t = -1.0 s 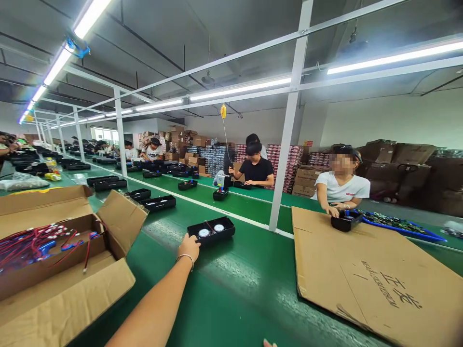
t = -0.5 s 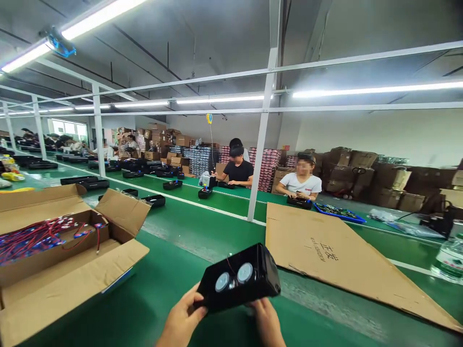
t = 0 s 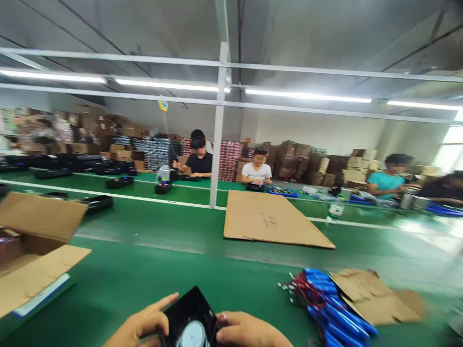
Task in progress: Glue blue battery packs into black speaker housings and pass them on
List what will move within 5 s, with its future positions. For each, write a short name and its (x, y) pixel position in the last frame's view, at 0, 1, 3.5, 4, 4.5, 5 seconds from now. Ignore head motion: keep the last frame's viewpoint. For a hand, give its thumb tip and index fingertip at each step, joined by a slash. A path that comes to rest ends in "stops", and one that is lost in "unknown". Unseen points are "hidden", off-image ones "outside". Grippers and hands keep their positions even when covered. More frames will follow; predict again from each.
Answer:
black speaker housing: (192, 330) (212, 323) hidden (218, 305) (216, 324) (218, 324)
blue battery pack with wire: hidden (339, 316) hidden (212, 279) (214, 278) (217, 273)
translucent glue squeeze bottle: hidden outside hidden hidden hidden (224, 264)
right hand: (221, 342)/(207, 332) (341, 318)/(337, 312) unknown

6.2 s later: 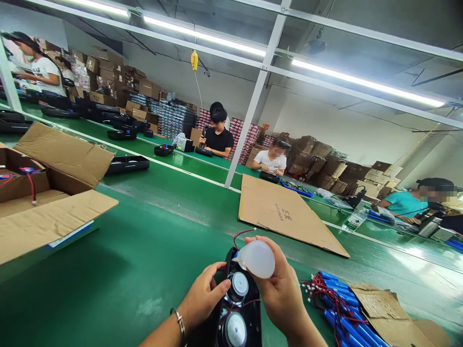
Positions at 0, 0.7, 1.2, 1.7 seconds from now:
translucent glue squeeze bottle: (256, 258) (255, 260) (258, 262) (266, 260)
left hand: (228, 280)/(225, 265) (228, 280)/(225, 265) (225, 278)/(223, 268) (219, 278)/(221, 269)
right hand: (255, 264)/(256, 242) (254, 264)/(254, 242) (257, 268)/(259, 245) (264, 266)/(265, 245)

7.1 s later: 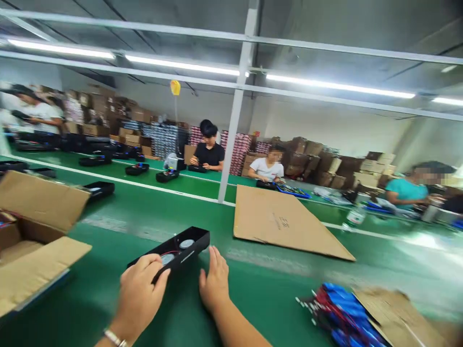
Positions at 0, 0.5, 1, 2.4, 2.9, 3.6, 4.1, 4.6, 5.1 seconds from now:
black speaker housing: (174, 254) (199, 285) (234, 327) (234, 332) (234, 334) (234, 336) (237, 335) stops
blue battery pack with wire: hidden hidden outside (232, 279) (231, 278) (233, 277) (236, 278) stops
translucent glue squeeze bottle: hidden outside outside outside outside (386, 342) (341, 308) (279, 284) (257, 283)
right hand: (206, 276)/(209, 251) (328, 313)/(322, 293) outside (235, 278)/(227, 270) (254, 276)/(249, 265) unknown

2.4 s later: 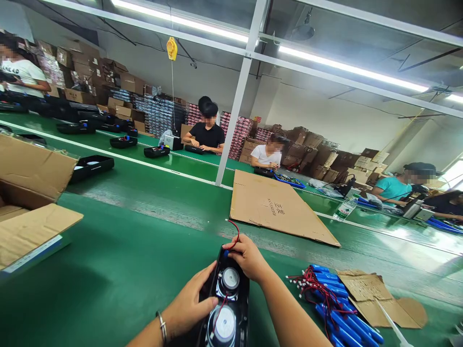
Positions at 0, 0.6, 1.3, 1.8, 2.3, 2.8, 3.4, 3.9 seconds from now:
translucent glue squeeze bottle: (402, 338) (402, 338) (356, 306) (327, 285) (275, 262) (254, 260) stops
right hand: (230, 255)/(222, 247) (249, 254)/(245, 244) unknown

